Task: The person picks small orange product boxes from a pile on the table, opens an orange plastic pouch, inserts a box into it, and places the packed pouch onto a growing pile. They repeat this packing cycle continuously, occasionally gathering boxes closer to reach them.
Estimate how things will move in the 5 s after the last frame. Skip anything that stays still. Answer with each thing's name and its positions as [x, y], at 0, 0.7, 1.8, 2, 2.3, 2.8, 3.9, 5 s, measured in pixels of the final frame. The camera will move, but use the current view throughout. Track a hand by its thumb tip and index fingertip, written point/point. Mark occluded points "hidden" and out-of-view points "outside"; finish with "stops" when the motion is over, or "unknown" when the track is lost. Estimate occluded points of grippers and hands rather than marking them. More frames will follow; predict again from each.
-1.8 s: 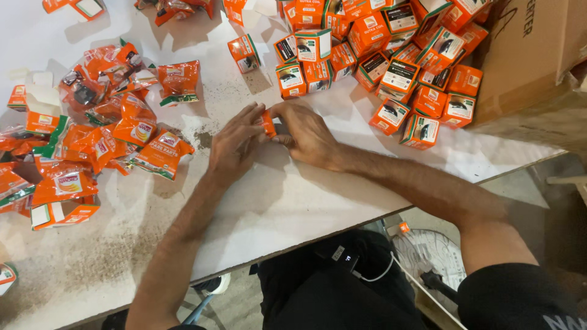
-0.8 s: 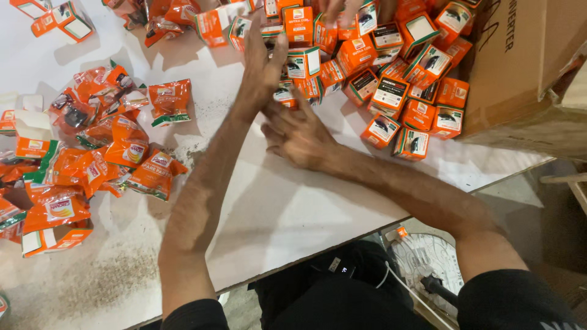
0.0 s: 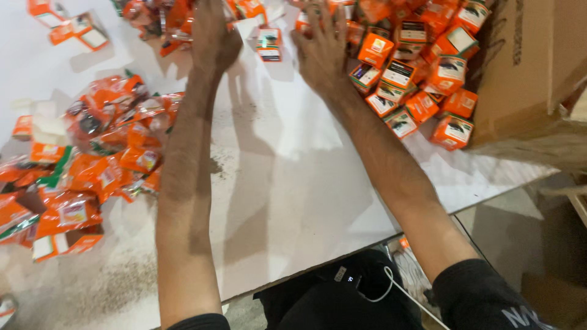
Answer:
small orange product box: hidden [258, 87] [272, 136] [270, 136] [268, 136] [262, 136] [256, 98] [313, 38]
orange plastic pouch: hidden [187, 24] [262, 124] [262, 128] [259, 129] hidden hidden hidden
left hand: [240, 33]/outside [207, 20]/outside [261, 135]/[259, 120] [256, 131]/[251, 119] [257, 123]/[254, 126] [250, 123]/[253, 125] [235, 102]/[223, 83] [203, 115]/[183, 105]
right hand: [298, 47]/[293, 31] [264, 108]/[268, 74] [274, 150]/[269, 121] [274, 150]/[267, 116] [275, 149]/[274, 116] [277, 149]/[262, 128] [252, 104]/[245, 73] [252, 128]/[254, 98]

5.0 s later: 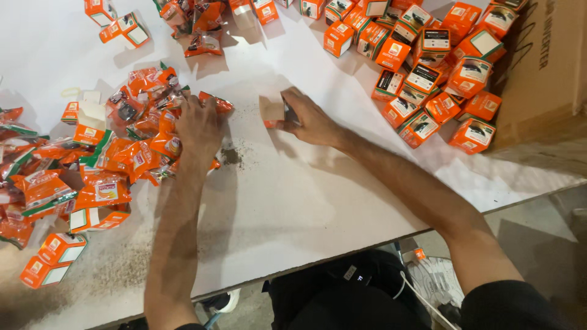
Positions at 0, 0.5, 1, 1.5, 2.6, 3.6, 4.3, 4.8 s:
small orange product box: [275, 113] [288, 126] [288, 128] [273, 128] [281, 129] [278, 133] [324, 55] [326, 62]
orange plastic pouch: [211, 104] [274, 111] [278, 122] hidden hidden hidden hidden hidden
left hand: [228, 112]/[211, 101] [274, 131]/[274, 114] [279, 118]/[278, 113] [268, 120]/[268, 121] [272, 139]/[275, 134] [278, 135]/[277, 129] [235, 70]/[227, 47] [275, 72]/[274, 74]
right hand: [274, 126]/[277, 97] [282, 141]/[280, 113] [282, 143]/[280, 108] [289, 140]/[274, 122] [285, 142]/[281, 128] [287, 144]/[278, 121] [300, 104]/[315, 58] [296, 113]/[298, 75]

